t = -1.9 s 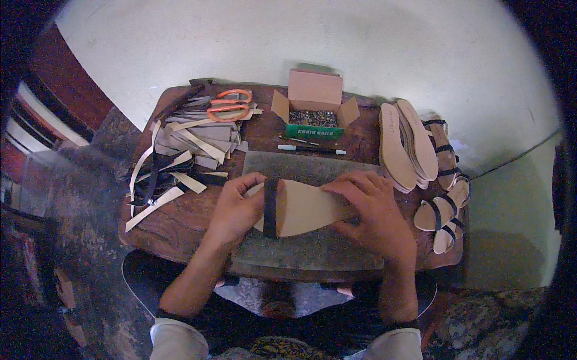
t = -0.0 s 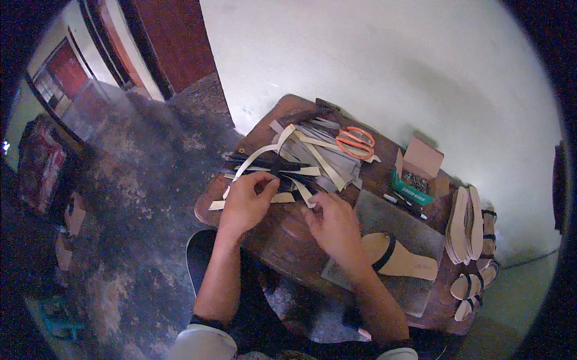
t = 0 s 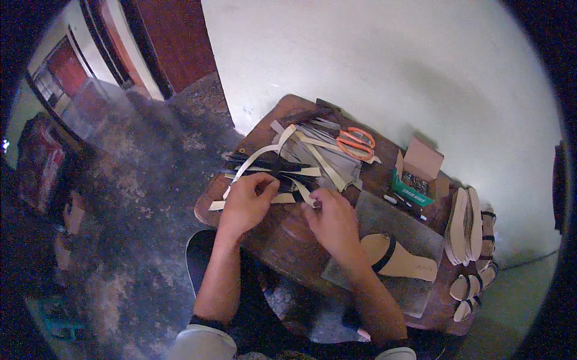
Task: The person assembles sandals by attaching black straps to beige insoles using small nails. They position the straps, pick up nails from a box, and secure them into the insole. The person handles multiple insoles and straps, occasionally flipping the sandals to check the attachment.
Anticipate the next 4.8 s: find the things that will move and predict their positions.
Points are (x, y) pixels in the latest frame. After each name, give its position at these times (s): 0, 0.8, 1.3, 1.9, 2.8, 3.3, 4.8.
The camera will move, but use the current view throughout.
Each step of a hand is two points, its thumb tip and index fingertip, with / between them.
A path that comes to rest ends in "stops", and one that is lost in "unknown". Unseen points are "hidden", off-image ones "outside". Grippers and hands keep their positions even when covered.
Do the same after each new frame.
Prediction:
black strap with cream underside: (298, 186) (357, 204) (402, 249) (416, 257) (422, 245) (424, 265) (428, 215)
left hand: (277, 184)/(275, 185) (314, 188)/(314, 192) (374, 247)/(378, 235) (412, 245)/(416, 229) (424, 196)/(422, 194) (422, 217)/(417, 222) (392, 252)/(392, 240)
right hand: (307, 208)/(316, 200) (390, 221)/(394, 216) (425, 259)/(426, 254) (421, 276)/(418, 277) (419, 289)/(416, 281) (425, 253)/(429, 240) (404, 244)/(422, 213)

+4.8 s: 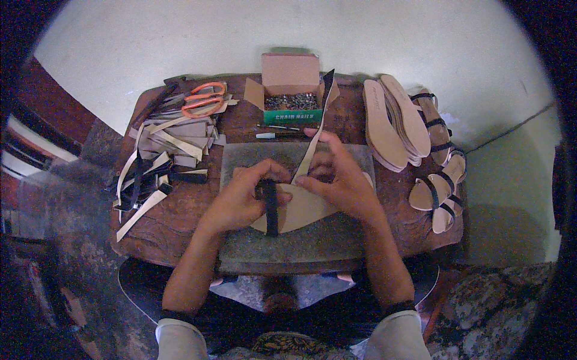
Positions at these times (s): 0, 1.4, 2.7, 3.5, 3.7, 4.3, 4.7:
beige insole with black toe strap: (302, 205) (306, 204) (298, 191) (299, 204) (300, 203) (302, 189) (304, 191)
black strap with cream underside: (318, 133) (312, 130) (274, 124) (283, 130) (283, 129) (271, 125) (272, 126)
small metal nail: hidden hidden (316, 104) (291, 188) (297, 184) (302, 101) hidden
left hand: (291, 198)/(287, 182) (289, 200)/(290, 185) (275, 190)/(273, 173) (283, 195)/(284, 175) (284, 194)/(283, 176) (277, 189)/(274, 172) (278, 193)/(276, 175)
right hand: (303, 181)/(309, 134) (304, 183)/(308, 169) (325, 109)/(331, 105) (301, 194)/(299, 186) (305, 186)/(304, 180) (311, 106)/(309, 101) (302, 95)/(303, 94)

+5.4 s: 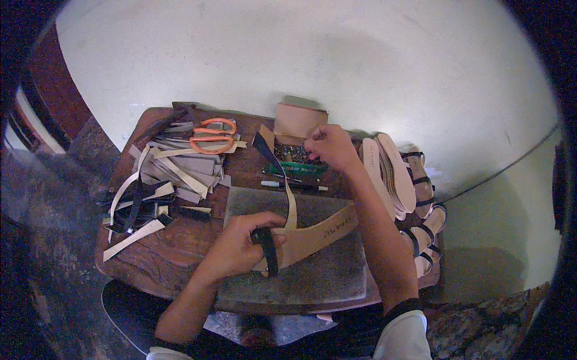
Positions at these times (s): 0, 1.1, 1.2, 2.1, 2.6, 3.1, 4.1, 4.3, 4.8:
beige insole with black toe strap: (305, 241) (304, 251) (304, 252) (301, 254) stops
small metal nail: (309, 139) (327, 233) (327, 235) (304, 237) (299, 239) stops
right hand: (307, 145)/(311, 146) (333, 231)/(325, 226) (328, 239)/(326, 234) (309, 246)/(310, 234) (304, 247)/(308, 239) (301, 250)/(300, 242) (302, 248)/(305, 239) (301, 246)/(306, 227) (299, 248)/(304, 226)

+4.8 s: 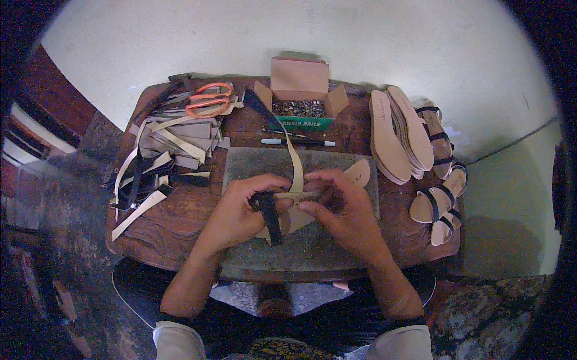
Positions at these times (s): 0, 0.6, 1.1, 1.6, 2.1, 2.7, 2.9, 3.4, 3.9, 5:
black strap with cream underside: (288, 138) (284, 139) (292, 138) (300, 139) (306, 143) (315, 161) (316, 163) (320, 154) (314, 147) (303, 145)
left hand: (289, 205)/(288, 188) (290, 205)/(287, 187) (291, 209)/(289, 188) (290, 211)/(289, 191) (291, 210)/(289, 194) (290, 208)/(290, 196) (290, 206)/(289, 196) (289, 205)/(289, 196) (290, 208)/(291, 201) (294, 209)/(285, 207)
right hand: (303, 208)/(308, 184) (306, 207)/(306, 197) (305, 208)/(309, 182) (304, 210)/(310, 189) (304, 208)/(311, 194) (304, 212)/(312, 200) (303, 208)/(311, 200) (301, 206)/(313, 202) (302, 210)/(311, 203) (309, 198)/(308, 178)

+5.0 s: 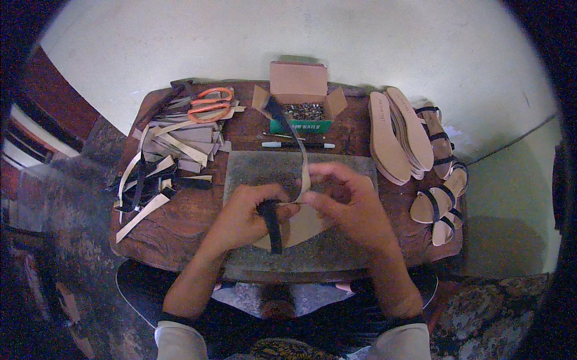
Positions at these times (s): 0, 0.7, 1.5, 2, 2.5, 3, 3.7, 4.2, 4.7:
beige insole with black toe strap: (307, 221) (302, 166) (287, 143) (284, 139) (293, 136) (306, 131) (258, 198) (249, 193) (243, 185)
black strap with cream underside: (301, 148) (298, 191) (286, 179) (286, 172) (296, 179) (318, 185) (306, 220) (299, 213) (289, 201)
left hand: (294, 210)/(285, 209) (272, 176)/(268, 176) (251, 163)/(252, 165) (249, 161)/(249, 164) (258, 182)/(257, 176) (289, 213)/(279, 179) (285, 210)/(285, 195) (279, 192)/(276, 187) (270, 181)/(264, 174)
right hand: (308, 199)/(307, 180) (313, 233)/(305, 197) (322, 198)/(320, 187) (312, 198)/(319, 179) (319, 186)/(318, 160) (336, 177)/(341, 157) (313, 208)/(305, 190) (309, 200)/(310, 187) (321, 180)/(318, 166)

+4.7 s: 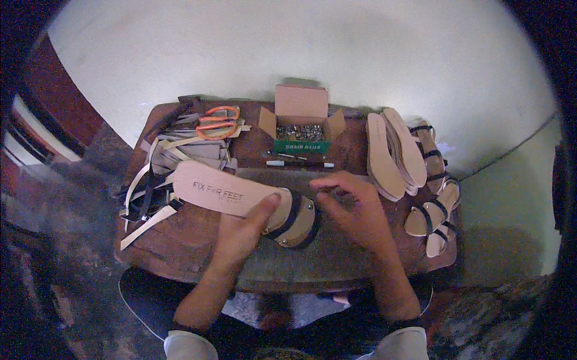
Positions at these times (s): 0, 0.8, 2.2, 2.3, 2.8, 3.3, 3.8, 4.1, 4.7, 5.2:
beige insole with black toe strap: (250, 200) (244, 195) (268, 212) (267, 213) (267, 212) (267, 211) (266, 212) stops
black strap with cream underside: (292, 216) (282, 204) (311, 225) (310, 225) (312, 225) (312, 224) (312, 224) (311, 226) (308, 229) (305, 230)
left hand: (275, 197)/(269, 190) (263, 189)/(257, 180) (293, 210)/(289, 204) (293, 210)/(290, 203) (294, 211)/(292, 204) (295, 211)/(291, 205) (295, 215)/(288, 205) (297, 217)/(292, 206) (295, 216)/(290, 210) (292, 216)/(287, 209)
right hand: (322, 196)/(319, 184) (309, 126)/(318, 123) (317, 216)/(315, 204) (315, 218)/(311, 207) (309, 217)/(310, 211) (311, 217)/(311, 209) (310, 217)/(307, 198) (308, 218)/(308, 202) (310, 218)/(308, 208) (309, 216)/(308, 208)

